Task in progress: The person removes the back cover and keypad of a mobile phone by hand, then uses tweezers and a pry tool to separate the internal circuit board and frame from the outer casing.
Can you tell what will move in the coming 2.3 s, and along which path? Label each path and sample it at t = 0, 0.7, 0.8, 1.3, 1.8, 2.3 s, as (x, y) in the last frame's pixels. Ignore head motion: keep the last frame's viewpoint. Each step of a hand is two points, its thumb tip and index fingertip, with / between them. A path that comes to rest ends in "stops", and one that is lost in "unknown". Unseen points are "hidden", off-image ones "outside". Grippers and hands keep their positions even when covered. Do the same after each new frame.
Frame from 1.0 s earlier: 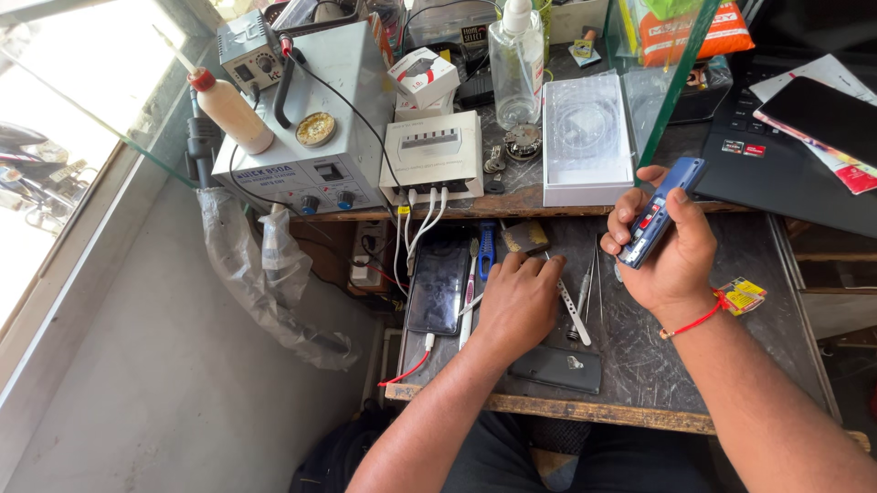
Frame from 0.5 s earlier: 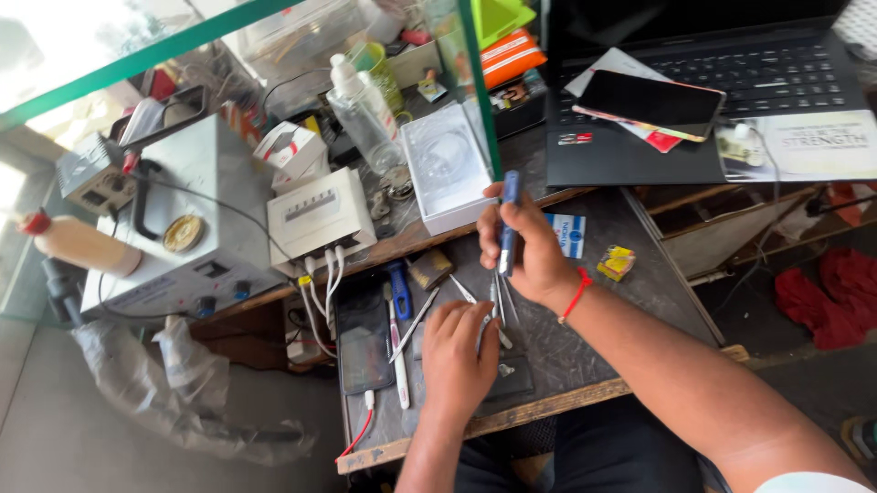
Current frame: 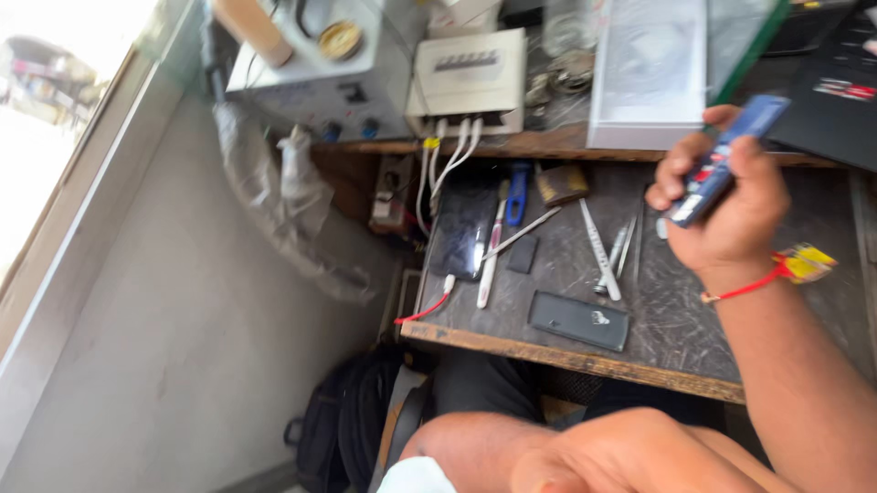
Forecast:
blue mobile phone: (726, 160) (716, 166) (711, 160) (749, 169) (747, 174) (665, 170)
left hand: (544, 479)/outside (475, 464)/outside (472, 451)/outside (547, 320)/(532, 326) (529, 306)/(519, 296) (514, 285)/(501, 273)
right hand: (745, 144)/(706, 135) (735, 158)/(696, 147) (732, 155)/(693, 145) (776, 151)/(735, 131) (765, 153)/(731, 130) (647, 201)/(638, 174)

